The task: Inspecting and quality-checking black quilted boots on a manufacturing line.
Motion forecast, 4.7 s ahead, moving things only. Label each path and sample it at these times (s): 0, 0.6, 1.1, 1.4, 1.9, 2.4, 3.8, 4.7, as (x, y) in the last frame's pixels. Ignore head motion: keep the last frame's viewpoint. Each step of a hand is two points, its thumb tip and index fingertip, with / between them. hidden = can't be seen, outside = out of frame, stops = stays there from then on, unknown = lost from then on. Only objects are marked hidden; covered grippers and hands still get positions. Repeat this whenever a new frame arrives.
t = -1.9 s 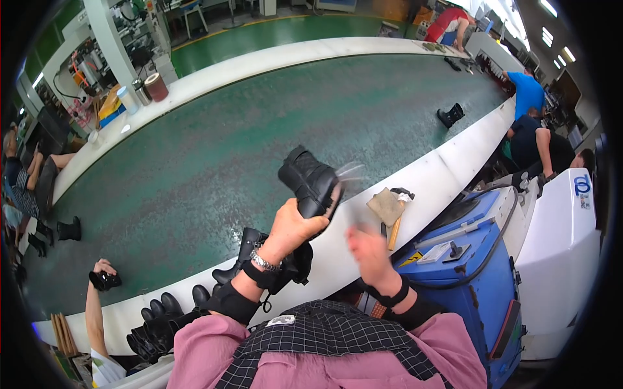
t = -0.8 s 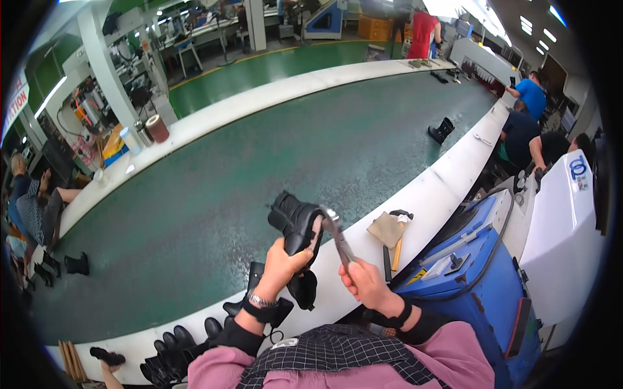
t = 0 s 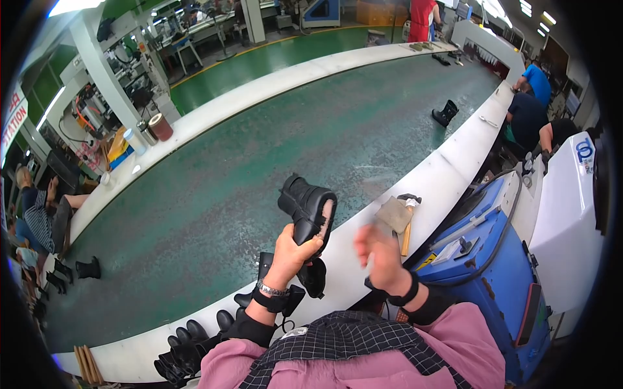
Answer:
black quilted buckle boot: (308, 209) (302, 213) (274, 178) (258, 185) (264, 183) (248, 201) (378, 252) (363, 250)
metal lasting pliers: (372, 204) (353, 223) (364, 249) (363, 254) hidden hidden hidden hidden
left hand: (318, 241)/(307, 234) (314, 243)/(305, 232) (303, 240)/(284, 198) (301, 225)/(288, 190) (290, 221)/(283, 192) (300, 243)/(291, 214) (258, 296)/(256, 308) (265, 290)/(267, 297)
right hand: (370, 238)/(357, 243) (364, 248)/(358, 261) (370, 262)/(382, 265) (374, 267)/(381, 258) (334, 242)/(335, 230) (322, 250)/(320, 239) (366, 239)/(343, 250) (352, 237)/(333, 251)

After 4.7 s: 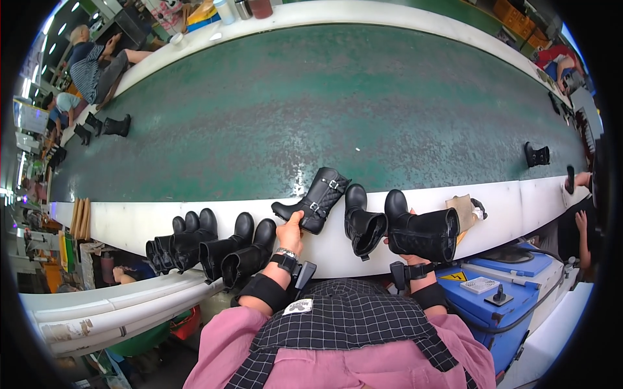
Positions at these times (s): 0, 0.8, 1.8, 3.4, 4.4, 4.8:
black quilted buckle boot: (421, 230) (383, 151) (362, 150) stops
black quilted buckle boot: (316, 201) (292, 146) (294, 153) stops
left hand: (301, 212)/(299, 219) (274, 188)/(288, 174) (278, 194)/(291, 183) (280, 191)/(292, 182) (281, 197)/(288, 182) (280, 201)/(287, 179)
right hand: (417, 211)/(393, 213) (417, 191)/(400, 173) (384, 188)/(370, 177) (381, 184)/(368, 177) (377, 190)/(369, 172) (378, 194)/(368, 172)

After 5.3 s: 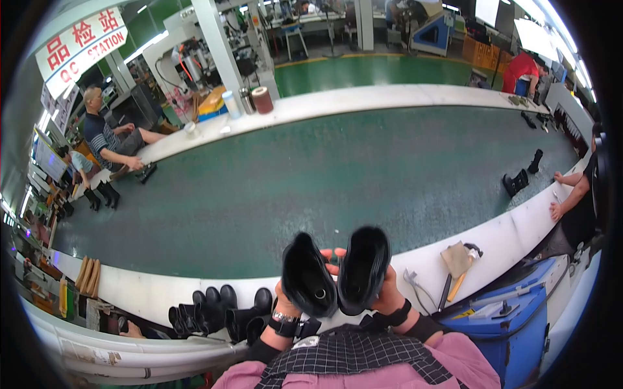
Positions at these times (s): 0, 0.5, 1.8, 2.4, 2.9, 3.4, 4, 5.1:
black quilted buckle boot: (363, 269) (340, 289) (330, 224) (272, 224) (263, 228) stops
black quilted buckle boot: (309, 275) (300, 275) (303, 216) (252, 222) (241, 228) stops
black quilted buckle boot: (361, 290) (361, 290) (361, 290) (367, 285) (370, 283) (370, 280) (370, 282) (353, 292)
black quilted buckle boot: (267, 324) (267, 324) (267, 324) (267, 324) (267, 324) (267, 324) (267, 324) (309, 296)
left hand: (303, 283)/(324, 254) (287, 268)/(276, 249) (304, 208)/(303, 216) (256, 221)/(247, 222) (253, 312)/(242, 302) (251, 270)/(250, 269) (291, 302)/(295, 276) (304, 310)/(295, 313)
right hand: (377, 261)/(339, 253) (374, 255)/(347, 252) (400, 226)/(386, 225) (373, 290)/(374, 273) (380, 286)/(372, 277) (380, 285)/(371, 277) (381, 284)/(372, 276) (364, 296)/(356, 284)

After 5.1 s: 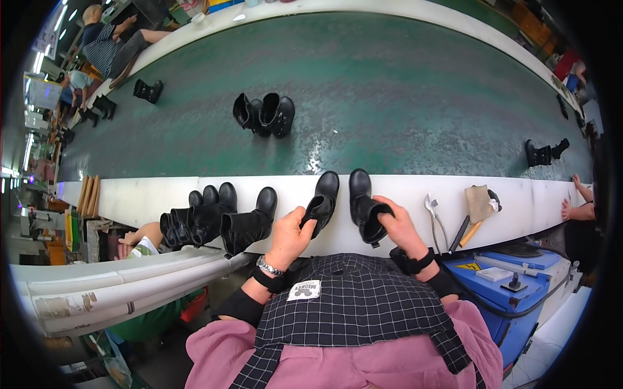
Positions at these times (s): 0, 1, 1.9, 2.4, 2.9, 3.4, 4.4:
black quilted buckle boot: (368, 207) (354, 199) (372, 172) (356, 181) (363, 183) (380, 187) (399, 128)
black quilted buckle boot: (320, 204) (327, 202) (337, 178) (320, 182) (329, 185) (346, 191) (327, 130)
left hand: (313, 221)/(301, 223) (321, 185)/(322, 182) (329, 164)/(328, 141) (311, 167)/(321, 138) (320, 169)/(322, 136) (344, 172)/(337, 141) (295, 148)/(312, 141)
right hand: (381, 215)/(374, 199) (359, 193)/(358, 176) (374, 174)/(373, 132) (355, 182)/(369, 136) (363, 185)/(370, 138) (379, 187)/(371, 145) (411, 151)/(395, 143)

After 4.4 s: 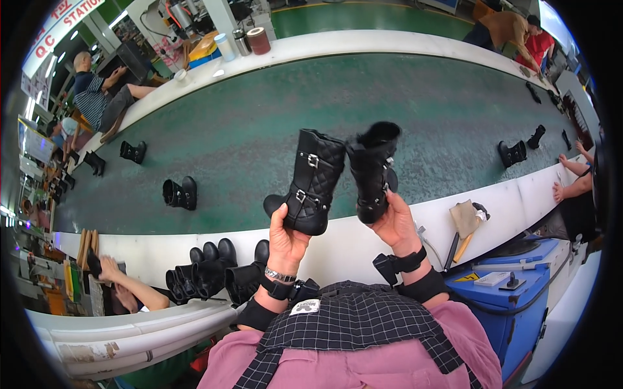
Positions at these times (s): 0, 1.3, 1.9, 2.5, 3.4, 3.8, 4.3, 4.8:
black quilted buckle boot: (374, 173) (356, 173) (354, 174) (356, 173) (348, 178) (336, 242) stops
black quilted buckle boot: (311, 183) (300, 180) (300, 180) (299, 179) (303, 185) (300, 234) (308, 240) (314, 244)
left hand: (284, 204)/(298, 195) (286, 211)/(299, 203) (288, 211)/(297, 201) (287, 211)/(295, 198) (287, 212)/(304, 200) (304, 202)/(325, 196) (310, 214)/(305, 192) (318, 225)/(307, 216)
right hand: (388, 190)/(373, 185) (366, 202)/(355, 200) (363, 202)/(354, 198) (365, 203)/(351, 193) (367, 203)/(348, 201) (367, 188)/(336, 195) (361, 191)/(337, 200) (349, 204)/(338, 211)

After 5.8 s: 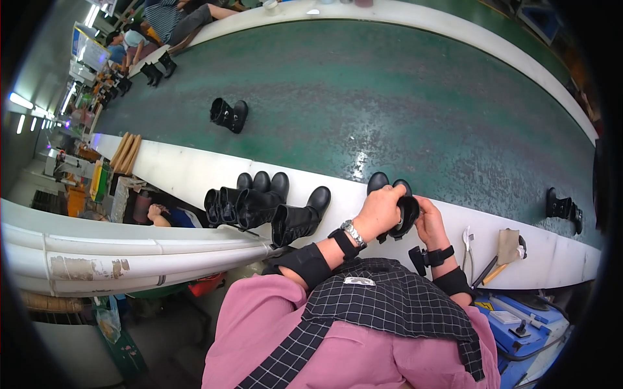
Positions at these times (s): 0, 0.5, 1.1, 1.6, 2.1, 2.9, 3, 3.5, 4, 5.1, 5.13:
black quilted buckle boot: (403, 209) (341, 143) (304, 136) (307, 129) stops
black quilted buckle boot: (379, 199) (324, 139) (276, 137) (282, 139) (282, 139) (282, 139) (282, 139) (282, 139) (282, 139) hidden hidden
left hand: (394, 203)/(400, 194) (319, 125)/(322, 119) (287, 121)/(280, 107) (353, 174)/(351, 160) (353, 199)/(348, 186) (354, 220)/(347, 203) (359, 224)/(351, 207) (343, 248)/(340, 233) (269, 212)/(262, 200) (343, 206)/(339, 195) (344, 209)/(341, 196)
right hand: (419, 198)/(414, 197) (441, 213)/(436, 212) (498, 200)/(494, 200) (534, 189)/(530, 189) (501, 201)/(496, 199) (441, 231)/(447, 226) (445, 234)/(451, 227) unknown

